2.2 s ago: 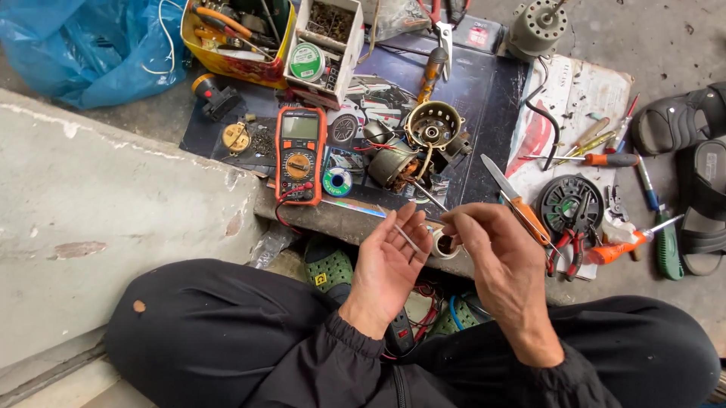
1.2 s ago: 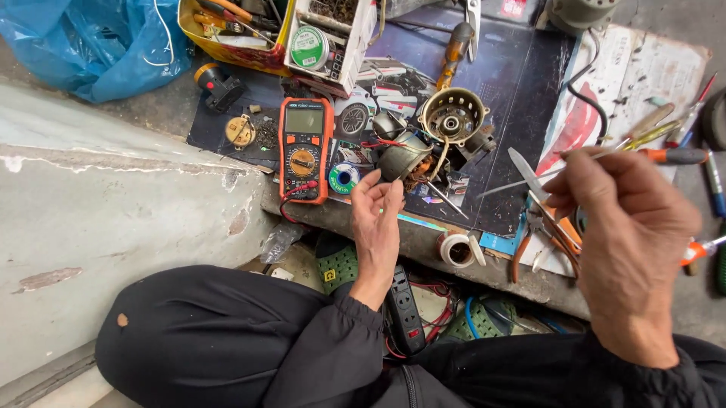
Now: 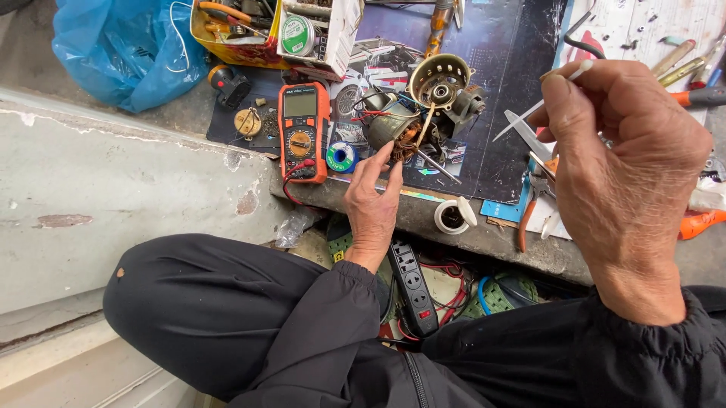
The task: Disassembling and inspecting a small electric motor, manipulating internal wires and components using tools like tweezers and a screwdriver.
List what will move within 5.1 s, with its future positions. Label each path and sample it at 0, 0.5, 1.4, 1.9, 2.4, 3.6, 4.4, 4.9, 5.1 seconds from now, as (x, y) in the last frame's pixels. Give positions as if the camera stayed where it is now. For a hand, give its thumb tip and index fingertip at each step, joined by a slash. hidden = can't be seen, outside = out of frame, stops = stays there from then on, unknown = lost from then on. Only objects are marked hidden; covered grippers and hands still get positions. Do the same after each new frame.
thin white plastic stick: (538, 105) (525, 113) (512, 112) (507, 111) (494, 116) (480, 116) (416, 121) (401, 116) (395, 114)
left hand: (399, 171)/(391, 144) (408, 186)/(387, 149) (415, 187)/(397, 146) (388, 166)/(384, 157) (389, 158)/(385, 153) stops
right hand: (551, 86)/(553, 90) (536, 94)/(540, 90) (526, 97)/(530, 97) (523, 105)/(524, 100) (511, 113)/(518, 105) (500, 121)/(509, 111) (437, 136)/(432, 126) (420, 131)/(418, 116) (417, 128)/(413, 114)

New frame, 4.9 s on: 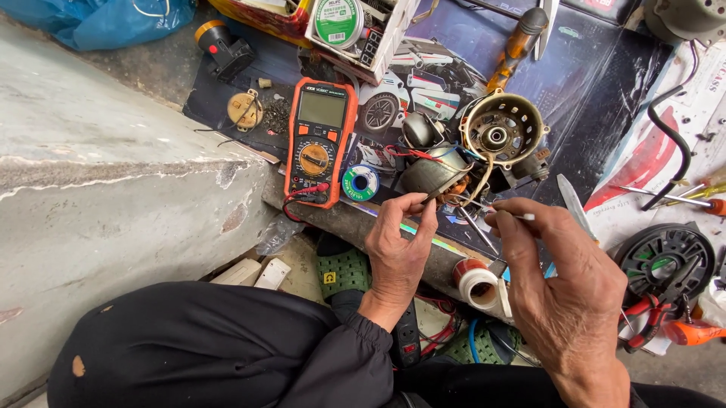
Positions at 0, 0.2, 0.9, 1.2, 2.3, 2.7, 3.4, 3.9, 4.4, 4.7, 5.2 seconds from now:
thin white plastic stick: (490, 209) (483, 204) (468, 206) (496, 206) (581, 221) (581, 221) hidden hidden hidden hidden hidden
black and orange headlamp: (225, 50) (225, 50) (225, 50) (225, 50) (239, 37) (212, 50) (540, 268) (523, 262) (553, 241) (556, 229) (564, 214)
left hand: (432, 211)/(423, 200) (431, 210)/(423, 200) (434, 212)/(426, 203) (428, 217)/(419, 204) (268, 42)/(230, 44) (237, 37)/(201, 62) (596, 354)/(522, 227) (534, 264)/(505, 216) (515, 242)/(529, 232) (494, 240)/(550, 235) (435, 223)/(433, 211)
right hand: (501, 225)/(505, 204) (498, 220)/(499, 200) (486, 218)/(484, 199) (511, 216)/(515, 196) (561, 220)/(575, 173) (578, 218)/(606, 175) (614, 266)/(595, 211) (562, 311)/(573, 233) (523, 264)/(590, 210) (539, 255)/(604, 192) (542, 234)/(616, 176)

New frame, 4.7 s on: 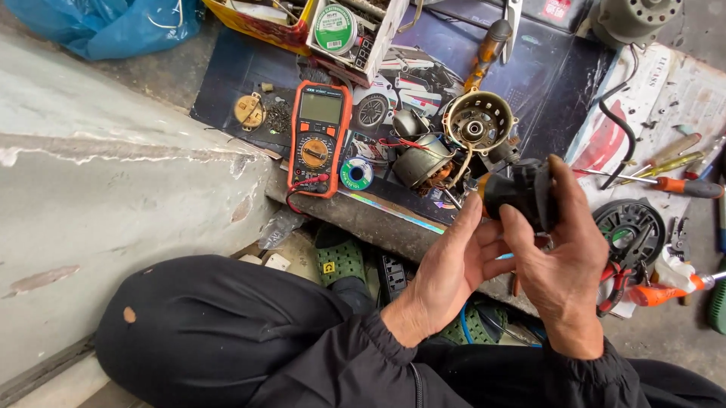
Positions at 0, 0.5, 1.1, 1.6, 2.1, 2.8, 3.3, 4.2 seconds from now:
black and orange headlamp: (518, 194) (520, 159) (507, 148) (498, 161) (510, 151) (531, 178) (543, 179) (519, 172)
left hand: (471, 203)/(514, 200) (421, 200)/(418, 191) (427, 198)/(422, 185) (429, 205)/(420, 184) (427, 197)/(422, 185) (420, 199)/(417, 191) stops
right hand: (506, 216)/(553, 162) (508, 198)/(559, 146) (481, 199)/(530, 148) (473, 209)/(518, 165) (475, 199)/(527, 147) (477, 210)/(528, 158) (487, 208)/(543, 156) (480, 206)/(530, 156)

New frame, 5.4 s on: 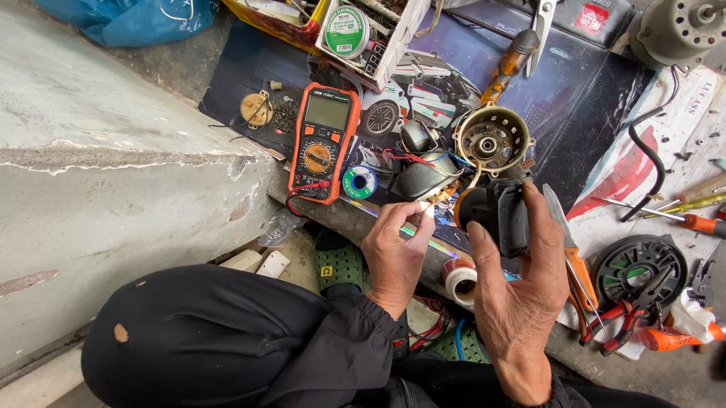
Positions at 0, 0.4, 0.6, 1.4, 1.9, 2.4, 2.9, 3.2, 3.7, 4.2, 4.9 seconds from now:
black and orange headlamp: (493, 213) (491, 212) (490, 212) (488, 214) (490, 216) (490, 218) (491, 219) (506, 224) (517, 275) (492, 290) (512, 296)
grey motor stator with copper windings and wires: (428, 178) (425, 175) (424, 175) (424, 173) (425, 172) (427, 172) (426, 177) (427, 190) (427, 213) stops
left hand: (426, 218)/(424, 208) (426, 217)/(421, 209) (426, 217)/(421, 210) (428, 216)/(423, 209) (428, 216)/(423, 205) (426, 216)/(420, 207) (424, 218)/(417, 211) (418, 223)/(408, 210) (415, 234)/(417, 217) (415, 246)/(418, 223) (430, 222)/(429, 191)
right hand: (474, 236)/(527, 187) (474, 233)/(526, 186) (473, 232)/(525, 184) (469, 236)/(523, 187) (471, 239)/(526, 190) (470, 240)/(525, 193) (474, 241)/(531, 194) (485, 243)/(552, 201) (493, 289)/(571, 255) (469, 300)/(537, 273) (483, 304)/(568, 283)

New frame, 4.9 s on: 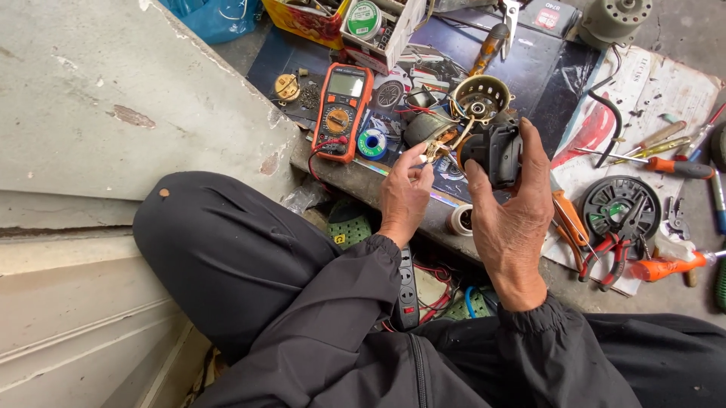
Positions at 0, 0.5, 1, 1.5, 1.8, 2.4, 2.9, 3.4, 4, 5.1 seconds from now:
black and orange headlamp: (492, 152) (495, 155) (496, 156) (496, 155) (495, 152) (492, 141) (480, 136) stops
grey motor stator with copper windings and wires: (428, 133) (434, 131) (433, 132) (431, 131) (431, 129) (430, 117) (431, 104) (426, 105) stops
left hand: (428, 170)/(425, 148) (427, 171)/(430, 147) (427, 171)/(430, 151) (422, 158)/(422, 152) (418, 154)/(419, 158) (424, 154)/(423, 158) (426, 156)/(424, 160) (430, 160)/(425, 164) stops
right hand: (473, 171)/(526, 123) (477, 174)/(528, 127) (477, 175)/(531, 127) (477, 173)/(532, 129) (475, 171)/(529, 126) (476, 160)/(528, 120) (467, 157)/(512, 112) (464, 157)/(503, 115) (463, 160)/(503, 113) (467, 155)/(505, 113)

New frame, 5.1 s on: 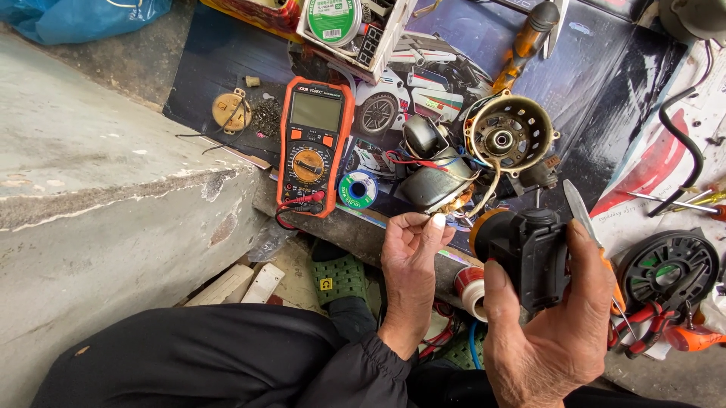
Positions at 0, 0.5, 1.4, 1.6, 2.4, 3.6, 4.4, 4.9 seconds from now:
black and orange headlamp: (521, 250) (523, 255) (536, 276) (544, 288) (550, 305) (513, 298) (510, 286) (527, 282)
grey motor stator with copper windings and wires: (437, 185) (437, 182) (436, 176) (437, 176) (435, 176) (442, 170) (442, 177) (436, 177)
right hand: (497, 274)/(573, 229) (501, 273)/(579, 231) (509, 296)/(600, 259) (514, 308)/(614, 271) (518, 323)/(622, 288) (486, 309)/(570, 283) (487, 300)/(562, 269) (505, 299)/(588, 270)

